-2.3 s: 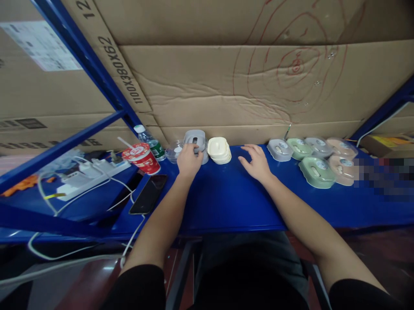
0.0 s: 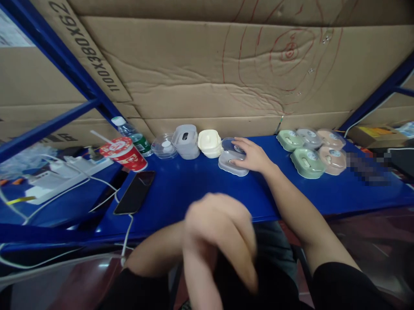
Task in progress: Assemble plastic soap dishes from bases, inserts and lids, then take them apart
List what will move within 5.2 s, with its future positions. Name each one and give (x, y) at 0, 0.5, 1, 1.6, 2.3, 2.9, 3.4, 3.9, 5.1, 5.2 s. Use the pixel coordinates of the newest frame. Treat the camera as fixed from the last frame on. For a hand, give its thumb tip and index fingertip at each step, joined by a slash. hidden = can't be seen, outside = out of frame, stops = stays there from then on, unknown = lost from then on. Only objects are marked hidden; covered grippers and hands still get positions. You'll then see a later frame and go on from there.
gray soap dish base: (234, 160) (235, 162) (235, 160) (235, 167) (234, 165) (231, 162) (228, 158) (227, 156) (243, 135) (240, 136)
clear plastic lid: (234, 152) (235, 154) (236, 152) (232, 159) (154, 133) (163, 143) stops
cream soap dish insert: hidden hidden hidden hidden hidden hidden hidden hidden (215, 141) (209, 132)
right hand: (232, 162)/(230, 143) (234, 160)/(233, 143) (234, 160)/(233, 141) (230, 168)/(223, 152) (231, 156)/(230, 144) (231, 175)/(228, 156) (230, 166)/(225, 153) (231, 161)/(227, 151) (246, 139)/(244, 137) (245, 140)/(243, 138)

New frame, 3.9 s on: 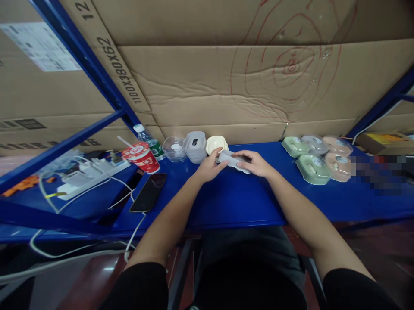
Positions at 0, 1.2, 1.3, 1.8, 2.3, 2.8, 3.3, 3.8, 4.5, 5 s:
gray soap dish base: (233, 161) (247, 141) (245, 142) (240, 146) (239, 148) (233, 150) (207, 130) (192, 138) stops
cream soap dish insert: hidden (221, 146) (217, 139) (218, 147) (216, 146) stops
green soap dish base: (295, 148) (295, 148) (295, 148) (295, 148) (295, 148) (295, 148) (295, 148) (297, 146) (272, 150) (241, 158)
clear plastic lid: (295, 144) (295, 144) (295, 144) (295, 144) (295, 144) (295, 144) (295, 144) (295, 142) (272, 145) (241, 154)
left hand: (227, 162)/(222, 148) (213, 146)/(210, 151) (214, 146)/(210, 149) (222, 151)/(222, 149) (217, 150)/(221, 158) (239, 172)/(235, 160) (207, 148)/(210, 144) (197, 146)/(198, 142) (200, 146)/(201, 143) (223, 159)/(224, 160)
right hand: (236, 165)/(232, 156) (251, 145)/(249, 143) (249, 146)/(248, 144) (244, 151)/(244, 147) (243, 152)/(243, 149) (239, 156)/(242, 136) (247, 147)/(256, 131) (274, 145)/(284, 140) (255, 153)/(262, 143) (240, 169)/(241, 155)

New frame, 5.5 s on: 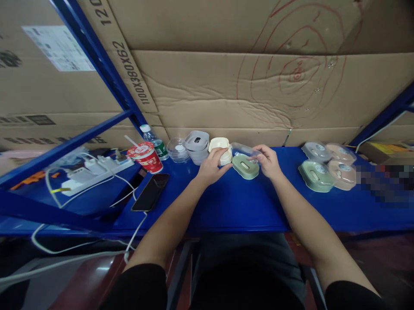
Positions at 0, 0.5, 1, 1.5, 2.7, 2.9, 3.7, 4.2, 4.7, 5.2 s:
green soap dish base: (245, 166) (245, 166) (245, 166) (245, 166) (242, 161) (239, 161) (239, 157) (243, 153) (202, 131) (195, 135)
clear plastic lid: (245, 150) (248, 159) (174, 128) (179, 148) stops
cream soap dish insert: hidden hidden hidden hidden hidden hidden (241, 169) (244, 182) stops
left hand: (231, 165)/(229, 151) (237, 176)/(233, 159) (183, 140)/(167, 136) (180, 143)/(169, 141) (234, 167)/(225, 145) unknown
right hand: (254, 154)/(250, 152) (267, 138)/(244, 153) (261, 139)/(256, 147) (254, 144)/(254, 150) (243, 169)/(240, 157) (241, 172)/(238, 158) (250, 159)/(244, 150) (259, 152)/(253, 151) (243, 163)/(243, 150) (240, 173)/(238, 161)

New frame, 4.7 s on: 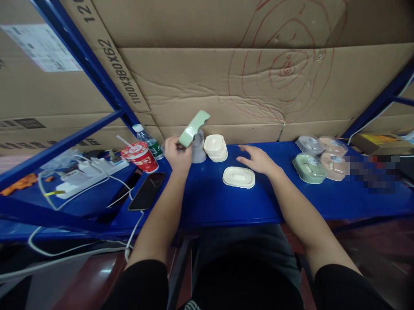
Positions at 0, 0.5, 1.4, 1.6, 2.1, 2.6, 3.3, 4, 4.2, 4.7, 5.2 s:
cream soap dish insert: (239, 177) (239, 177) (240, 174) (240, 174) (236, 170) (227, 143) (213, 143) stops
green soap dish base: (309, 171) (309, 171) (309, 171) (309, 171) (309, 171) (309, 171) (309, 171) (278, 158) (254, 153) (243, 162) (240, 161)
clear plastic lid: (309, 164) (309, 164) (309, 164) (309, 164) (309, 164) (309, 164) (309, 164) (277, 153) (254, 149) (240, 153) (186, 139)
left hand: (191, 142)/(185, 141) (189, 145)/(184, 135) (198, 146)/(183, 130) (199, 146)/(182, 131) (222, 160)/(221, 153) (225, 161)/(225, 155) (221, 160)/(220, 150) (229, 169)/(230, 164) (229, 170)/(230, 164) (226, 164)/(227, 152) (175, 142)/(173, 137)
right hand: (237, 158)/(237, 146) (235, 168)/(233, 157) (238, 174)/(239, 167) (239, 176)/(240, 169) (238, 164)/(239, 157) (232, 152)/(237, 143) (230, 167)/(228, 162) (244, 156)/(248, 143) (251, 158)/(256, 144) (242, 163)/(240, 148) (234, 160)/(235, 142)

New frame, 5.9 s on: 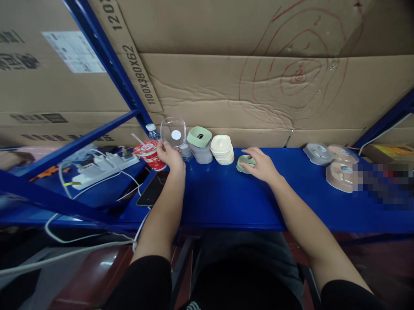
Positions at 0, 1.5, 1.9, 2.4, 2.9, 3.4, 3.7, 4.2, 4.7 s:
green soap dish base: (246, 164) (244, 161) (240, 160) (242, 156) (213, 129) (200, 134) stops
clear plastic lid: (173, 133) (178, 145) stops
cream soap dish insert: hidden (245, 163) (240, 162) (240, 179) (240, 179) (240, 179) (240, 179) (234, 168) (233, 136)
left hand: (164, 141)/(163, 138) (229, 163)/(227, 155) (233, 171)/(228, 151) (229, 164)/(228, 149) (214, 150)/(199, 134) (204, 146)/(188, 129) (204, 146)/(185, 129) (210, 147)/(188, 131) (208, 146)/(189, 132)
right hand: (240, 164)/(240, 152) (245, 170)/(247, 151) (241, 171)/(242, 148) (246, 161)/(249, 140) (243, 160)/(247, 140) (240, 174)/(237, 157) (251, 189)/(240, 173) (242, 177)/(245, 167) (233, 145)/(241, 143)

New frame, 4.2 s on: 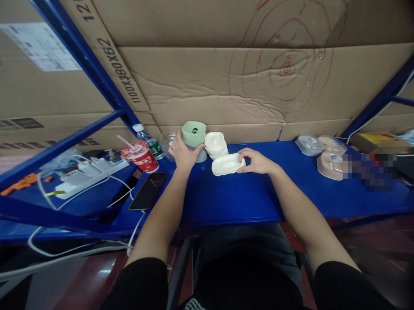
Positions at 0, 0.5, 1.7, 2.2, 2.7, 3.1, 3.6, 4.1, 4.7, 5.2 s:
cream soap dish insert: (228, 164) (226, 132) (214, 139) stops
gray soap dish base: (309, 147) (309, 147) (309, 147) (305, 145) (269, 154) (241, 172) (237, 172) stops
clear plastic lid: (309, 143) (309, 143) (309, 143) (306, 140) (270, 150) (242, 165) (233, 152) (165, 136) (171, 140) (171, 140)
left hand: (203, 145)/(179, 130) (201, 144)/(180, 131) (200, 145)/(178, 132) (205, 147)/(184, 131) (220, 158)/(208, 139) (235, 181)/(236, 162) (227, 168)/(220, 146) (174, 140)/(156, 133) (181, 146)/(156, 136) (175, 141)/(152, 134)
right hand: (237, 173)/(239, 163) (226, 141)/(235, 139) (229, 146)/(235, 133) (296, 146)/(307, 141) (260, 155)/(267, 143) (245, 182)/(239, 158) (242, 172)/(244, 141) (242, 169)/(241, 148) (241, 173)/(237, 157) (243, 185)/(236, 160)

